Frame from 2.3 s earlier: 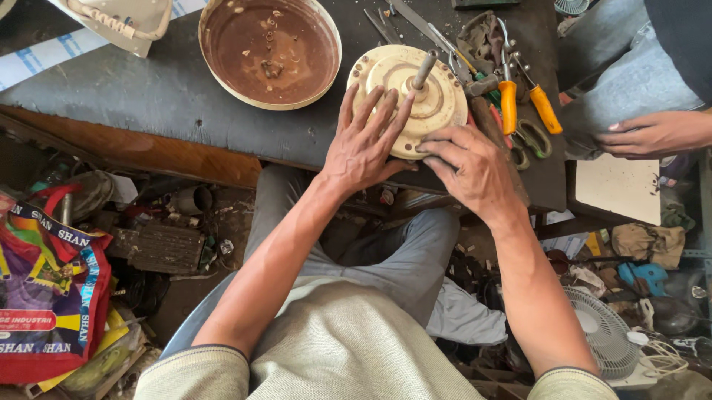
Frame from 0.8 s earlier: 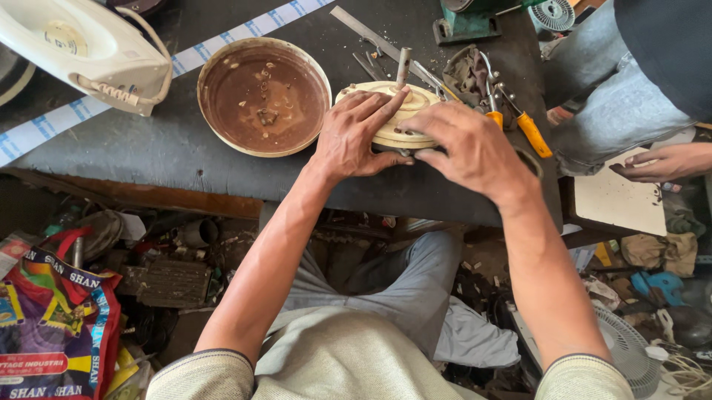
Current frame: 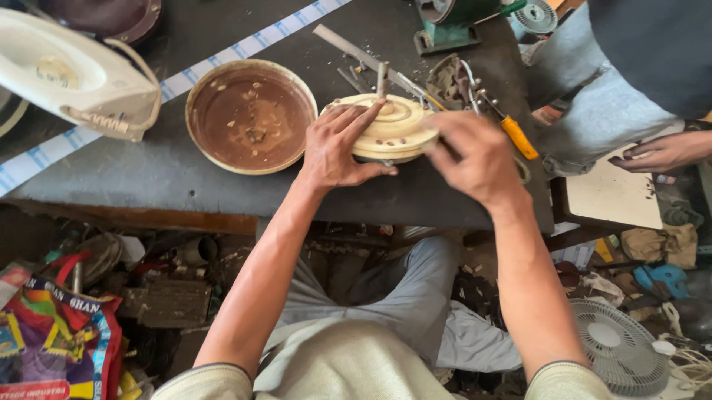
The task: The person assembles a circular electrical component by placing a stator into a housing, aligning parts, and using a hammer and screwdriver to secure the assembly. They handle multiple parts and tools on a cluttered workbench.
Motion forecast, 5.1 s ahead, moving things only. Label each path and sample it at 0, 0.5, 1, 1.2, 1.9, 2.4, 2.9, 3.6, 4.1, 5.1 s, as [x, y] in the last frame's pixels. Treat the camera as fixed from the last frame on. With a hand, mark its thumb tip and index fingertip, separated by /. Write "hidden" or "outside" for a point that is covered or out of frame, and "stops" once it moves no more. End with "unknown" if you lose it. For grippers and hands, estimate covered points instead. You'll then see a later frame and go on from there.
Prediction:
cream round fan motor housing with shaft: [378, 128] [389, 127] [387, 127] [385, 129] [380, 130] [387, 133] [390, 134] [392, 137] [394, 138] [401, 114]
green-handled screwdriver with yellow sleeve: [434, 104] [434, 104] [434, 104] [439, 106] [475, 198] [358, 241] [346, 232] [350, 240] [354, 240] [482, 239]
left hand: [396, 174]/[381, 98] [402, 172]/[380, 99] [400, 171]/[374, 99] [400, 172]/[372, 103] [399, 175]/[374, 106] [400, 170]/[381, 111] [398, 170]/[386, 116] [399, 180]/[411, 147] [391, 173]/[413, 149] [400, 154]/[416, 68]
right hand: [429, 146]/[428, 122] [475, 127]/[468, 112] [428, 99]/[433, 87] [422, 94]/[428, 88] [515, 161]/[501, 153] [380, 196]/[364, 189] [382, 194]/[370, 184] [380, 207]/[368, 197] [376, 206]/[365, 197] [462, 190]/[451, 175]

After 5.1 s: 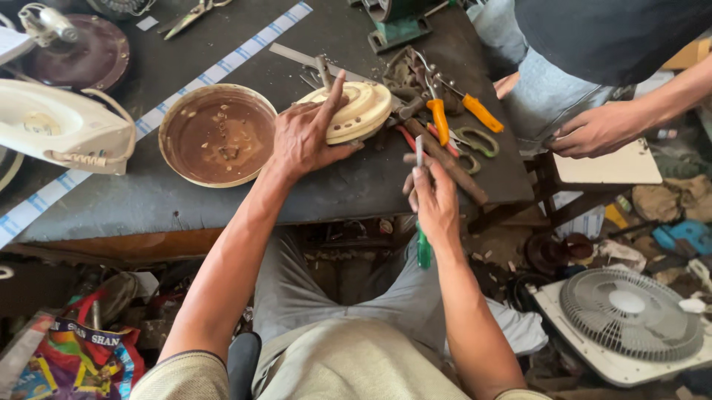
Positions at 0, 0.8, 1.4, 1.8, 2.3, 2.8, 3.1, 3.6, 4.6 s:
cream round fan motor housing with shaft: [343, 113] [332, 113] [330, 114] [326, 116] [327, 121] [332, 120] [335, 120] stops
green-handled screwdriver with yellow sleeve: [423, 202] [381, 100] [384, 115] [391, 119] [392, 124] [429, 142] [430, 152] [425, 140] [424, 139]
left hand: [355, 150]/[339, 71] [354, 140]/[323, 56] [351, 146]/[323, 58] [357, 149]/[316, 69] [361, 153]/[311, 93] [360, 155]/[316, 97] [361, 157]/[320, 97] [360, 156]/[320, 99] [361, 163]/[334, 111]
right hand: [415, 168]/[405, 158] [349, 118]/[352, 103] [361, 138]/[346, 108] [356, 138]/[346, 119] [359, 144]/[347, 122] [398, 143]/[401, 139] [391, 154]/[388, 143] [378, 151]/[382, 140] [373, 151]/[391, 144]

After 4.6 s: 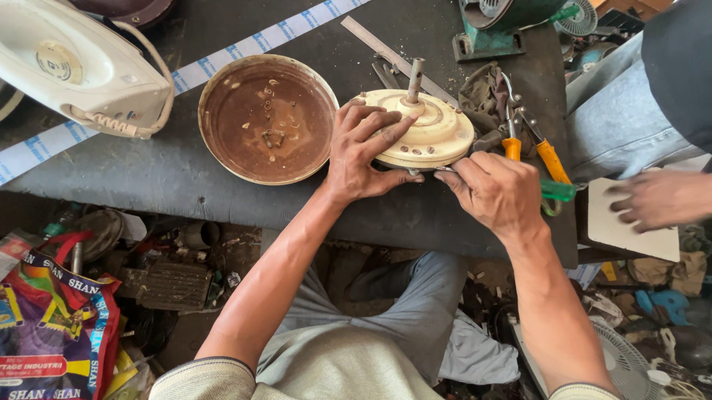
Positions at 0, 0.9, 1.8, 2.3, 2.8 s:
green-handled screwdriver with yellow sleeve: [503, 181] [518, 185] [536, 167] [600, 121] [494, 153]
left hand: [420, 181]/[414, 115] [418, 184]/[419, 123] [419, 184]/[419, 125] [423, 194]/[428, 140] [429, 191]/[434, 137]
right hand: [438, 172]/[461, 171] [452, 179]/[476, 176] [529, 200]/[544, 164] [647, 140]/outside [499, 175]/[523, 172]

